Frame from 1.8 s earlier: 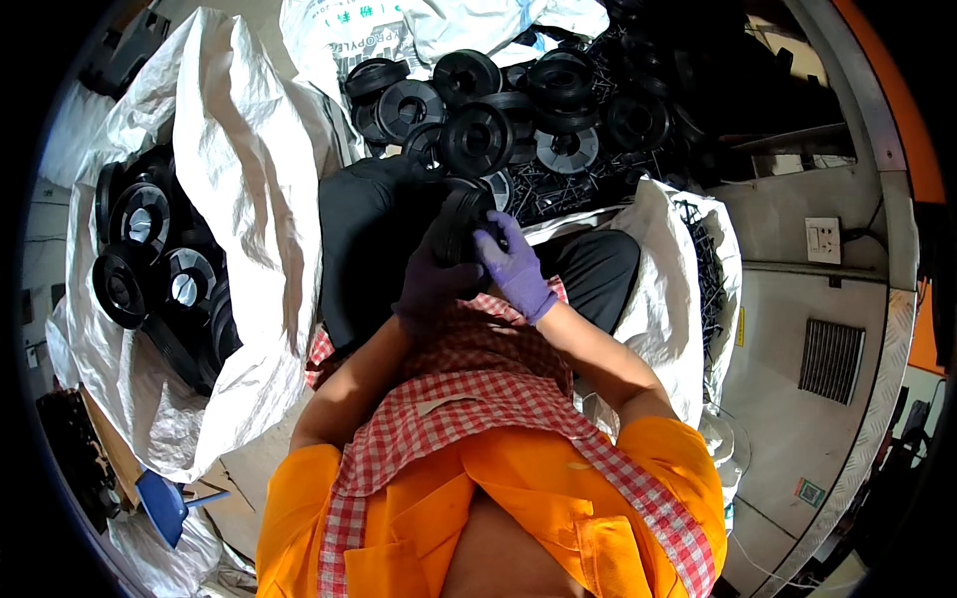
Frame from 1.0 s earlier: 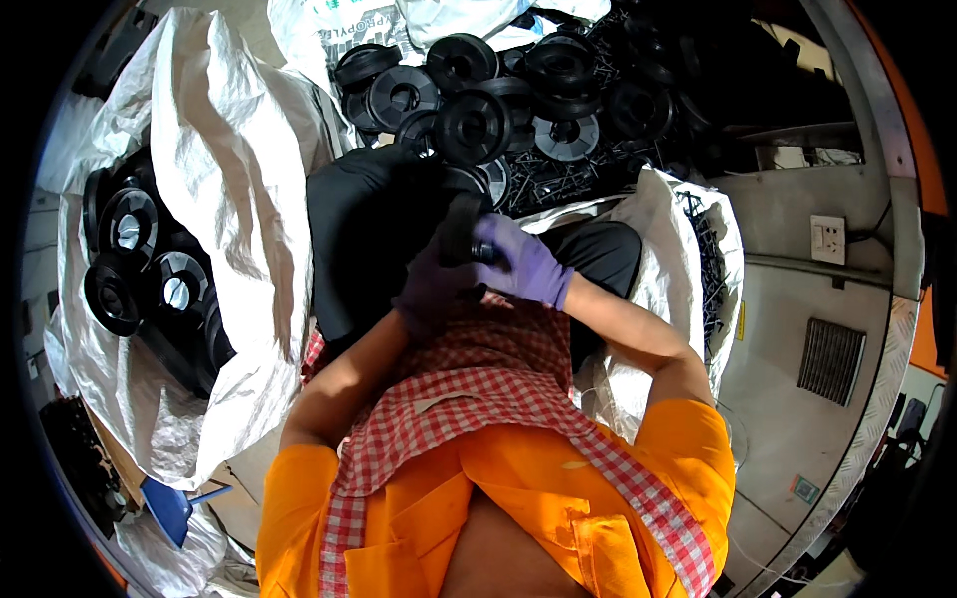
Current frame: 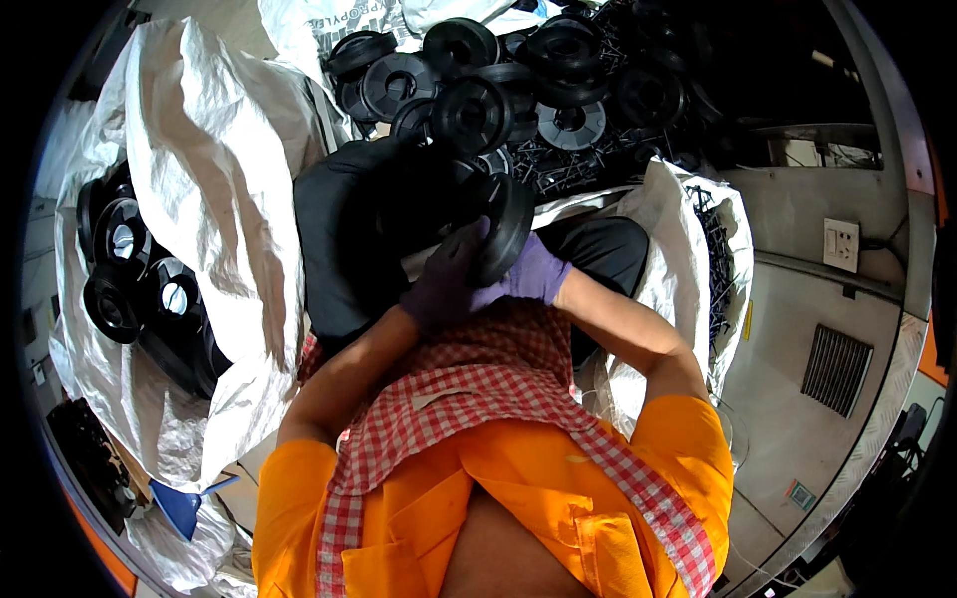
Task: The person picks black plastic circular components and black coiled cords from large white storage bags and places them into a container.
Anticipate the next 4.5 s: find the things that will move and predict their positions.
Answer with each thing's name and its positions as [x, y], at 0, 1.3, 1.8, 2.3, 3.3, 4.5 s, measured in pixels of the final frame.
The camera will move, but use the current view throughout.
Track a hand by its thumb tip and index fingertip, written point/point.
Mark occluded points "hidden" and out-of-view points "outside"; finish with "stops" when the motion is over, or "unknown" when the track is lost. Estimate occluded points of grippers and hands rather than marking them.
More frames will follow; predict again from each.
black plastic wheel: [501, 229] [166, 275] stops
black plastic wheel: [467, 173] [467, 173] [470, 183] [453, 174] [452, 178] [449, 246]
small black hub cap: hidden [534, 168] [545, 186] [499, 150] [483, 187] hidden
left hand: [499, 288]/[484, 218] [424, 179]/[414, 159] [472, 175]/[456, 170] [467, 192]/[468, 165] [469, 200]/[458, 159] [449, 207]/[465, 211]
right hand: [480, 271]/[466, 239] [535, 172]/[532, 167] [549, 192]/[548, 182] [509, 137]/[514, 110] [462, 209]/[472, 171] [476, 263]/[451, 248]

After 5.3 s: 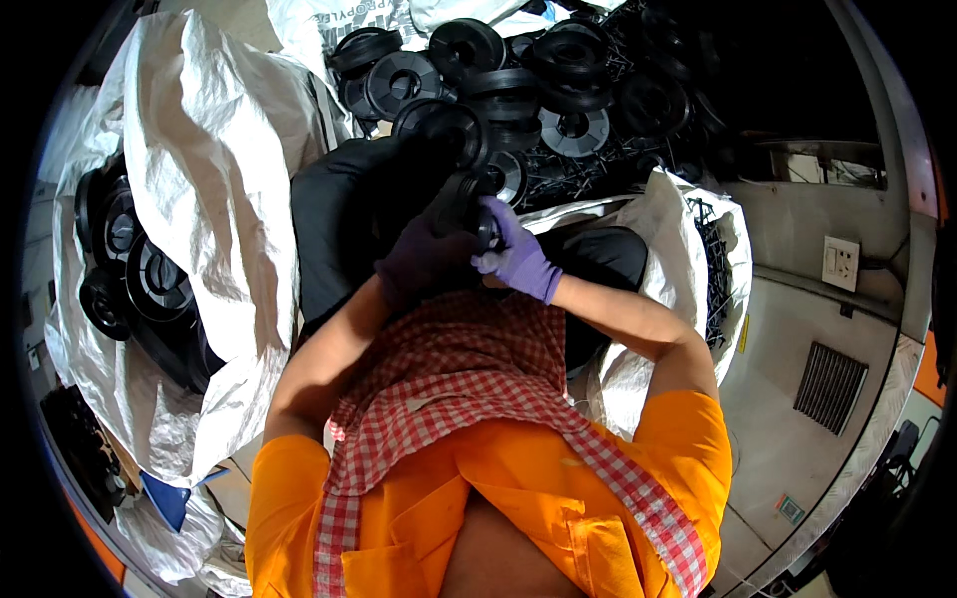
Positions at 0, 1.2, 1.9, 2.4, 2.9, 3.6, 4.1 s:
black plastic wheel: [459, 214] [480, 223] [501, 227] [480, 213] hidden hidden [159, 276]
black plastic wheel: [447, 138] [447, 138] [447, 138] [447, 138] [447, 138] [434, 114] [500, 197]
left hand: [472, 241]/[476, 223] [490, 271]/[472, 201] [499, 272]/[491, 215] [486, 262]/[474, 211] [237, 142]/[248, 68] [465, 146]/[454, 124] [506, 245]/[493, 189]
right hand: [475, 260]/[474, 207] [489, 214]/[482, 212] [478, 247]/[474, 220] [485, 242]/[485, 204] [640, 134]/[649, 135] [642, 155]/[659, 152] [479, 198]/[487, 162]

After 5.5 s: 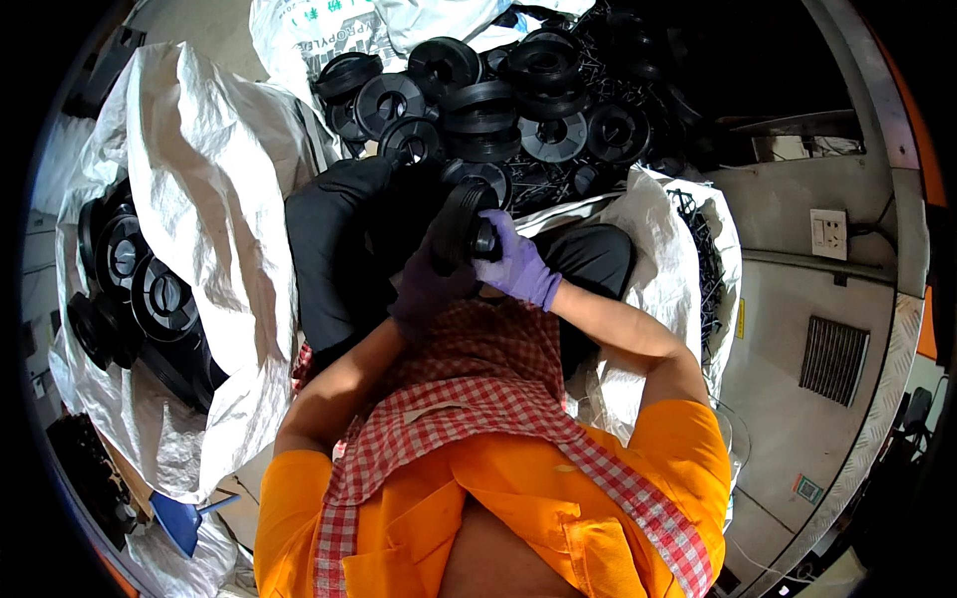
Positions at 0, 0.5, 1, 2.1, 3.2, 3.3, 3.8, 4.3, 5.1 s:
black plastic wheel: [462, 224] [455, 175] hidden [162, 303] stops
black plastic wheel: [411, 144] [411, 144] [389, 151] [462, 248] [468, 236] [454, 229] [403, 181] [102, 303] [102, 303]
black plastic wheel: hidden hidden hidden hidden hidden hidden hidden [429, 202] [362, 149]
small black hub cap: [586, 179] [586, 179] [569, 180] hidden [473, 248] [467, 245] hidden hidden hidden
small black hub cap: hidden hidden hidden [416, 150] [416, 150] [416, 150] hidden hidden [425, 131]
left hand: [469, 266]/[453, 214] [443, 232]/[441, 193] [390, 121]/[357, 116] [464, 275]/[473, 259] [477, 279]/[451, 216] [472, 272]/[447, 217] [401, 252]/[356, 209] [412, 200]/[392, 153] [390, 166]/[367, 159]
right hand: [470, 263]/[479, 220] [472, 235]/[462, 212] [567, 197]/[583, 171] [490, 280]/[468, 258] [464, 245]/[458, 229] [461, 260]/[462, 215] [438, 241]/[429, 212] [455, 197]/[444, 179] [425, 167]/[425, 149]

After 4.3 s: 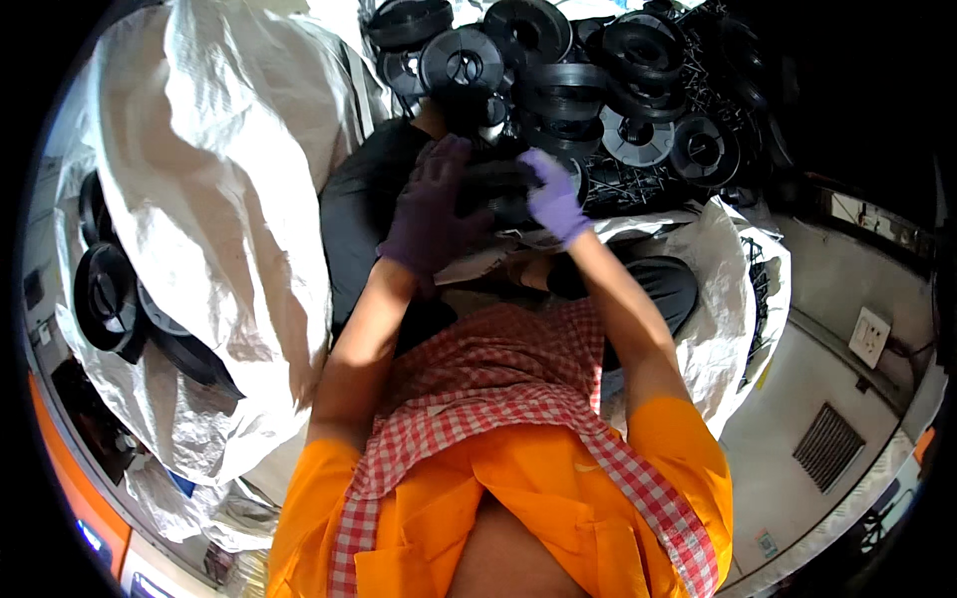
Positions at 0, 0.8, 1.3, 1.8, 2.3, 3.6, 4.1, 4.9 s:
black plastic wheel: [496, 194] [421, 110] [450, 132] [527, 263] [514, 330] [503, 316] [507, 268] [491, 236]
small black hub cap: hidden [497, 93] [545, 141] [560, 287] hidden hidden hidden hidden
left hand: [483, 200]/[467, 139] [462, 155]/[432, 134] [495, 175]/[466, 128] [539, 296]/[540, 244] [521, 288]/[534, 286] [501, 314]/[523, 284] [527, 313]/[521, 237] [500, 282]/[489, 236]
right hand: [523, 185]/[515, 162] [489, 130]/[491, 109] [536, 142]/[556, 125] [535, 272]/[539, 240] [536, 336]/[507, 327] [529, 314]/[500, 307] [521, 274]/[522, 231] [547, 218]/[524, 237]

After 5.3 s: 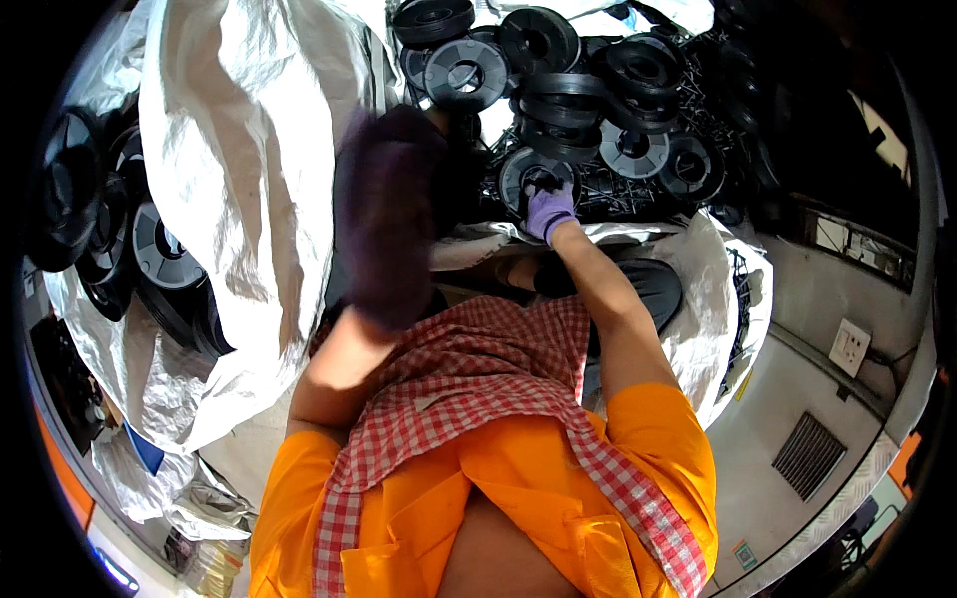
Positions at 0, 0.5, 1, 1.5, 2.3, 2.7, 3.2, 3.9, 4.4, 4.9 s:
black plastic wheel: [535, 182] [494, 208] [473, 200] [498, 193] [500, 188] [489, 164] [463, 135] [503, 203] [504, 202] [417, 125]
small black hub cap: [476, 135] [484, 126] [490, 119] [519, 216] hidden hidden hidden hidden hidden hidden
left hand: [407, 169]/[391, 136] [501, 205]/[492, 193] [500, 203]/[472, 199] [505, 202]/[510, 172] [522, 232]/[516, 179] [501, 180]/[512, 158] [493, 162]/[481, 132] [518, 256]/[503, 194] [515, 252]/[511, 208] [382, 200]/[380, 149]
right hand: [520, 220]/[533, 194] [491, 152]/[503, 144] [481, 137]/[498, 112] [518, 220]/[502, 187] [520, 186]/[523, 172] [523, 201]/[501, 175] [564, 161]/[578, 135] [527, 192]/[501, 193] [504, 254]/[522, 196] [536, 161]/[539, 153]

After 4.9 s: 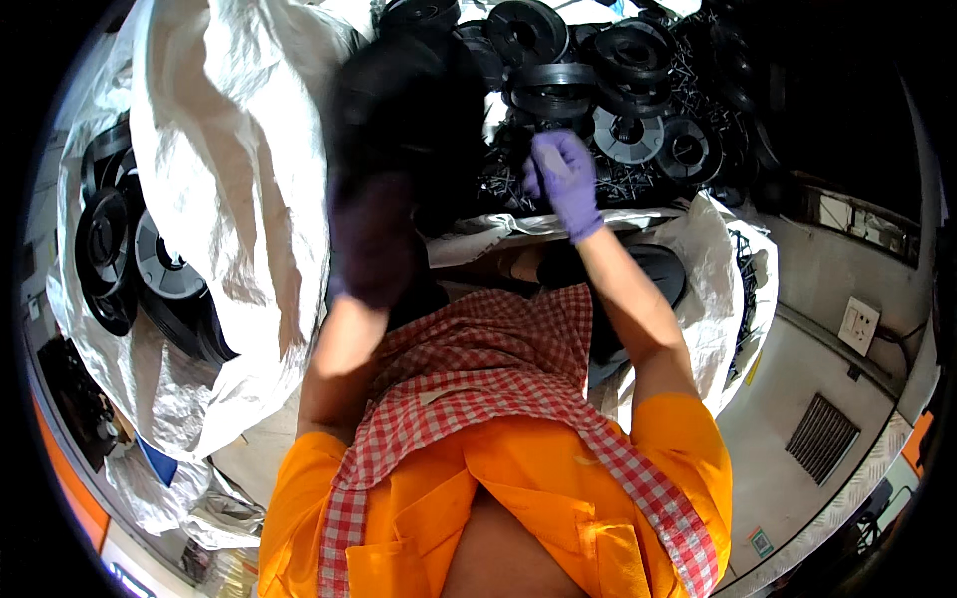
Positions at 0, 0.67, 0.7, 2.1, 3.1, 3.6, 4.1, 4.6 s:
black plastic wheel: [553, 85] [500, 146] [484, 140] [478, 146] [79, 182] [131, 222] stops
black plastic wheel: [550, 117] [550, 117] [550, 117] [550, 117] [540, 99] [540, 101] [501, 134] [480, 124]
left hand: [375, 197]/[371, 146] [522, 187]/[480, 130] [515, 179]/[474, 131] [502, 184]/[498, 146] [287, 197]/[250, 121] [460, 136]/[472, 118] [503, 142]/[495, 118] [487, 139]/[475, 121]
right hand: [532, 151]/[534, 142] [542, 121]/[520, 133] [535, 123]/[518, 133] [502, 195]/[505, 136] [548, 113]/[557, 90] [589, 92]/[558, 83] [477, 235]/[477, 214] [470, 194]/[470, 172]

